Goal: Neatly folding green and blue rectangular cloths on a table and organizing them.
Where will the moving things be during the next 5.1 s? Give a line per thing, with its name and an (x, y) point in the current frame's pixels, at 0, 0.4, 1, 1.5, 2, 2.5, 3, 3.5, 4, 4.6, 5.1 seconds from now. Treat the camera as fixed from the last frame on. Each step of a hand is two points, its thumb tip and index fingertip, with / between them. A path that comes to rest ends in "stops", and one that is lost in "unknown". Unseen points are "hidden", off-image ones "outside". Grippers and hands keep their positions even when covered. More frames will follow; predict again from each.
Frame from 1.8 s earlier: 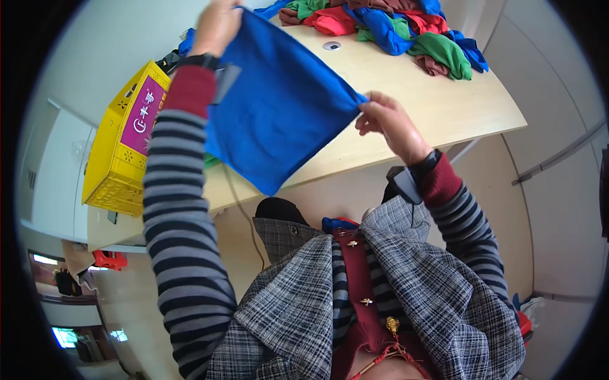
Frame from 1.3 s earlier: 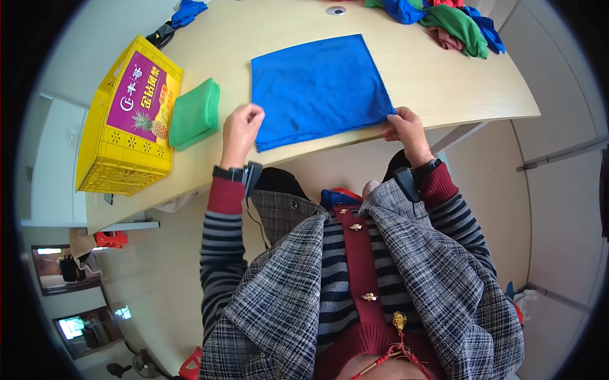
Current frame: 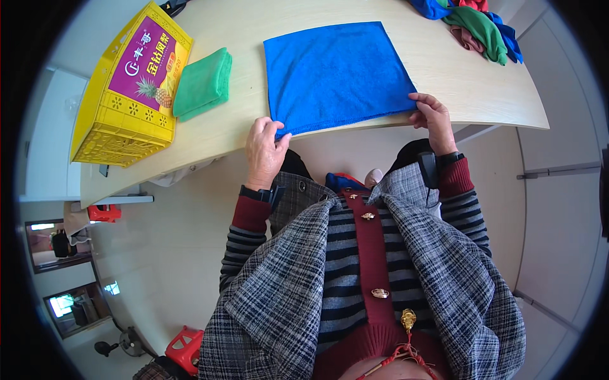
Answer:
blue rectangular cloth: (335, 76) (335, 77) (320, 59) outside (331, 78) (328, 87) (333, 87) (332, 89) (333, 79) (343, 86) (333, 98)
left hand: (282, 134)/(280, 127) (277, 140)/(277, 133) (165, 30)/(157, 29) (191, 15)/(187, 10) (262, 139)/(260, 135) (294, 78)/(286, 56) (289, 81)/(272, 61) (296, 62)/(281, 45) (300, 139)/(294, 104) (272, 140)/(281, 126) (260, 150)/(261, 145)
right hand: (418, 104)/(410, 93) (418, 104)/(410, 92) outside (449, 1)/outside (410, 123)/(409, 117) (329, 79)/(333, 55) (367, 57)/(375, 39) (362, 44)/(371, 30) (351, 110)/(352, 82) (413, 127)/(403, 100) (408, 130)/(396, 118)

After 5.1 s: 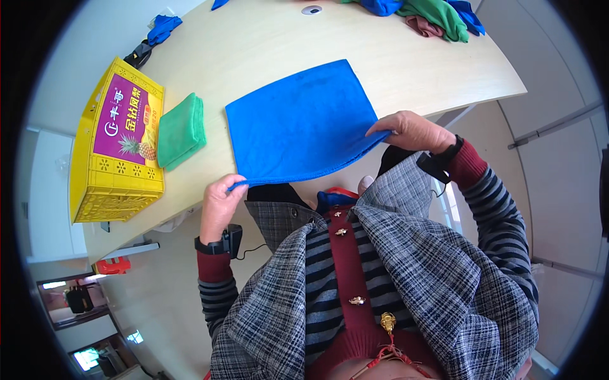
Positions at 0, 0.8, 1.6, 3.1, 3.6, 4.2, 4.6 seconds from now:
blue rectangular cloth: (301, 123) (290, 106) (292, 118) stops
left hand: (244, 188)/(244, 184) (240, 128)/(227, 121) (238, 142)/(224, 133) (246, 141)/(227, 132) (286, 135)/(276, 115) (275, 137)/(264, 117) (310, 152)/(311, 137)
right hand: (381, 136)/(367, 127) (351, 83)/(356, 79) (361, 92)/(364, 86) (347, 93)/(347, 73) (289, 133)/(284, 110) (351, 107)/(350, 87) (319, 130)/(312, 111)

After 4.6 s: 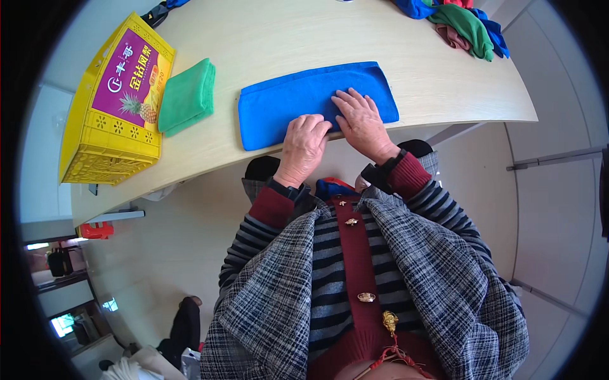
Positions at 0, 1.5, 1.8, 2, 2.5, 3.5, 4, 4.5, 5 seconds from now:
blue rectangular cloth: (317, 101) (301, 103) (297, 104) (321, 91) (327, 92) (325, 92) (329, 97) stops
left hand: (327, 138)/(331, 123) (236, 108)/(242, 105) (240, 82)/(245, 80) (303, 59)/(300, 56) (353, 79)/(342, 66) (307, 129)/(311, 104) (303, 130)/(312, 107) stops
right hand: (339, 117)/(335, 96) (302, 107)/(309, 82) (292, 112)/(297, 87) (299, 128)/(301, 103) (322, 169)/(328, 159) (362, 114)/(357, 99) (374, 118)/(367, 109) (369, 108)/(363, 99) (341, 108)/(342, 93)

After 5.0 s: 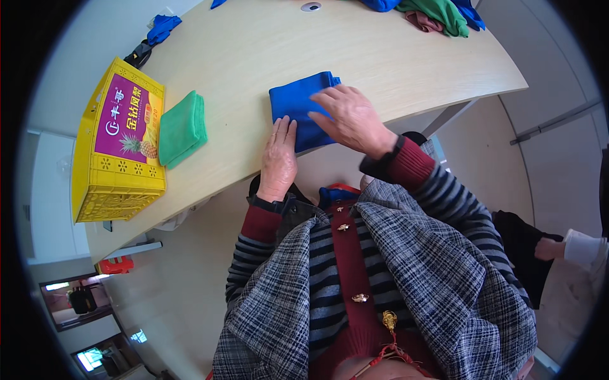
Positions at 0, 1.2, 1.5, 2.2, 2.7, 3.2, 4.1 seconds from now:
blue rectangular cloth: (308, 111) (307, 114) (297, 116) (311, 113) (294, 112) (302, 110) (310, 111)
left hand: (287, 145)/(292, 122) (287, 146)/(288, 132) (279, 156)/(281, 148) (313, 113)/(293, 95) (291, 128)/(281, 107) (286, 126)/(280, 106) (289, 136)/(278, 119)

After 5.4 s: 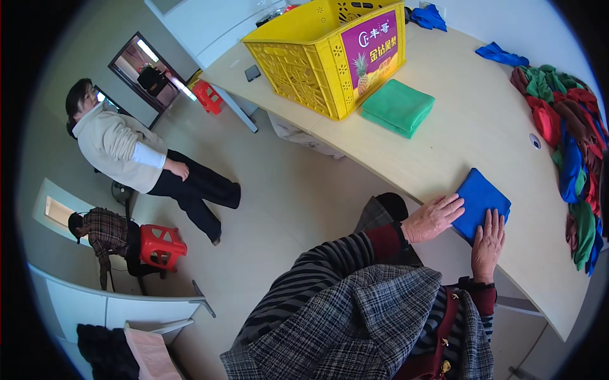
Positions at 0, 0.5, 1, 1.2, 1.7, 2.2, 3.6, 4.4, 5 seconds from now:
blue rectangular cloth: (480, 205) (484, 212) (496, 223) (493, 218) (495, 223) (490, 217) (482, 212) (477, 216) (476, 211)
left hand: (450, 226)/(463, 209) (450, 226)/(462, 212) (479, 218)/(486, 197) (476, 216)/(480, 191) (471, 212)/(475, 188) (468, 208)/(475, 188) stops
right hand: (481, 227)/(492, 210) (475, 216)/(488, 200) (473, 220)/(487, 204) (473, 220)/(487, 203) (487, 228)/(504, 215) (477, 202)/(490, 189) (480, 205)/(491, 191) (499, 224)/(511, 212) (473, 214)/(484, 198)

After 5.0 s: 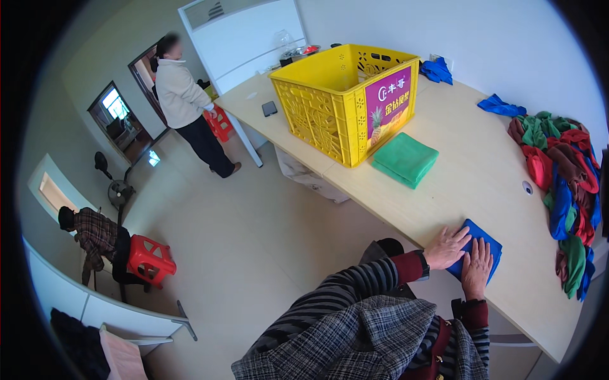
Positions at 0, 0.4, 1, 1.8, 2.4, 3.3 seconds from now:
blue rectangular cloth: (472, 251) (471, 251) (457, 256) (444, 256) stops
yellow plastic crate with pineapple label: (346, 102) (346, 102) (346, 102) (346, 102) (349, 102) (364, 92)
left hand: (461, 252)/(468, 233) (463, 254)/(470, 235) (466, 255)/(470, 238) (459, 254)/(455, 240) (362, 102)/(351, 91) (385, 85)/(379, 88)

